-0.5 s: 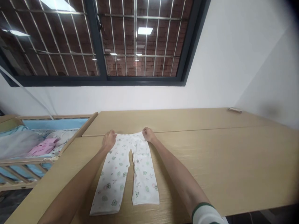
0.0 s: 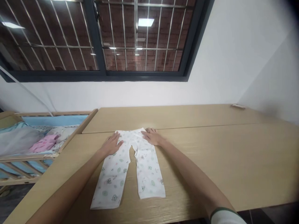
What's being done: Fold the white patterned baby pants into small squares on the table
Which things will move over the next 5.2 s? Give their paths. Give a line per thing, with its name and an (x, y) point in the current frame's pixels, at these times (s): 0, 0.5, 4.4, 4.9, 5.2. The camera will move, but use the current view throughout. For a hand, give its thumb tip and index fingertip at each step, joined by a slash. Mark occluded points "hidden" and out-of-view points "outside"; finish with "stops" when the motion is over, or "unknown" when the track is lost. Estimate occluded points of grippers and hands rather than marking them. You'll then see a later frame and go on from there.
white patterned baby pants: (127, 163) (129, 162) (130, 168) (132, 151) (132, 149)
left hand: (123, 141)/(120, 135) (176, 192)/(163, 185) (114, 206)/(123, 197) (125, 134)/(127, 136) (134, 156)/(133, 150)
right hand: (143, 137)/(141, 133) (142, 130)/(144, 129) (143, 196)/(139, 196) (136, 134)/(136, 134) (131, 140)/(128, 133)

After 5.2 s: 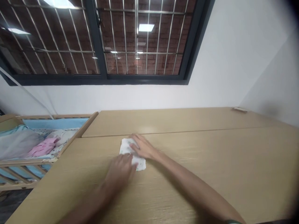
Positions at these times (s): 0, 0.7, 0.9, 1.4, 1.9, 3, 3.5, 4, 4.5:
white patterned baby pants: (132, 154) (132, 157) (131, 157) (130, 153) (130, 147) (129, 144) (132, 144) (132, 148) (132, 151)
left hand: (134, 162)/(133, 155) (137, 191)/(131, 172) (134, 185)/(131, 171) (120, 167)/(121, 171) (122, 150)/(122, 151) (127, 150)/(122, 139) (127, 149)/(127, 140) (126, 154)/(122, 146) (139, 168)/(137, 157)
right hand: (130, 145)/(128, 138) (126, 147)/(122, 140) (128, 143)/(125, 136) (141, 179)/(134, 161) (137, 144)/(137, 144) (134, 145)/(134, 136) (138, 148)/(133, 138) (133, 139)/(135, 130) (127, 148)/(123, 141)

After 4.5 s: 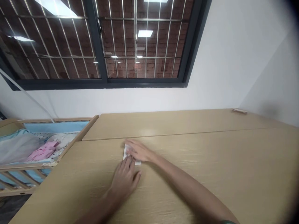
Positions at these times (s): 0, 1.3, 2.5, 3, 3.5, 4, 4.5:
white patterned baby pants: (132, 154) (131, 154) hidden hidden (105, 204) (134, 170) (134, 170)
left hand: (139, 171)/(137, 161) (125, 156)/(122, 161) unknown
right hand: (127, 151)/(123, 144) (134, 148)/(133, 143) unknown

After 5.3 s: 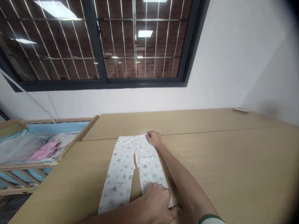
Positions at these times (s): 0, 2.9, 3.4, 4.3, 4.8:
white patterned baby pants: (132, 171) (120, 174) (120, 179) (125, 164) (129, 162)
left hand: (179, 208)/(165, 203) (120, 223)/(122, 202) outside/(113, 223) (117, 146)/(119, 147) (124, 159)/(122, 153)
right hand: (147, 134)/(147, 135) (120, 143)/(117, 136) outside/(119, 217) (131, 145)/(131, 145) (128, 146)/(128, 142)

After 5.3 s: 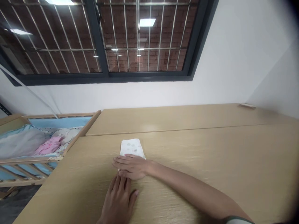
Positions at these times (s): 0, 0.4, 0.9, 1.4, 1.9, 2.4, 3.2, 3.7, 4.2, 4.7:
white patterned baby pants: (132, 153) (133, 160) (132, 157) (130, 150) (131, 145) (130, 144) (132, 144) (137, 145) (138, 150) (138, 150)
left hand: (135, 189)/(131, 177) (135, 189)/(133, 169) (121, 175)/(124, 174) (123, 158)/(123, 157) (123, 142)/(120, 138) (135, 150)/(131, 137) (128, 150)/(128, 142) (133, 149)/(129, 140) (142, 161)/(141, 152) (149, 172)/(146, 158)
right hand: (119, 175)/(112, 163) (124, 148)/(120, 140) (133, 158)/(131, 151) (140, 153)/(136, 151) (138, 140)/(140, 135) (131, 151)/(128, 139) (139, 148)/(134, 138) (140, 132)/(142, 127) (137, 140)/(135, 133) (137, 151)/(130, 145)

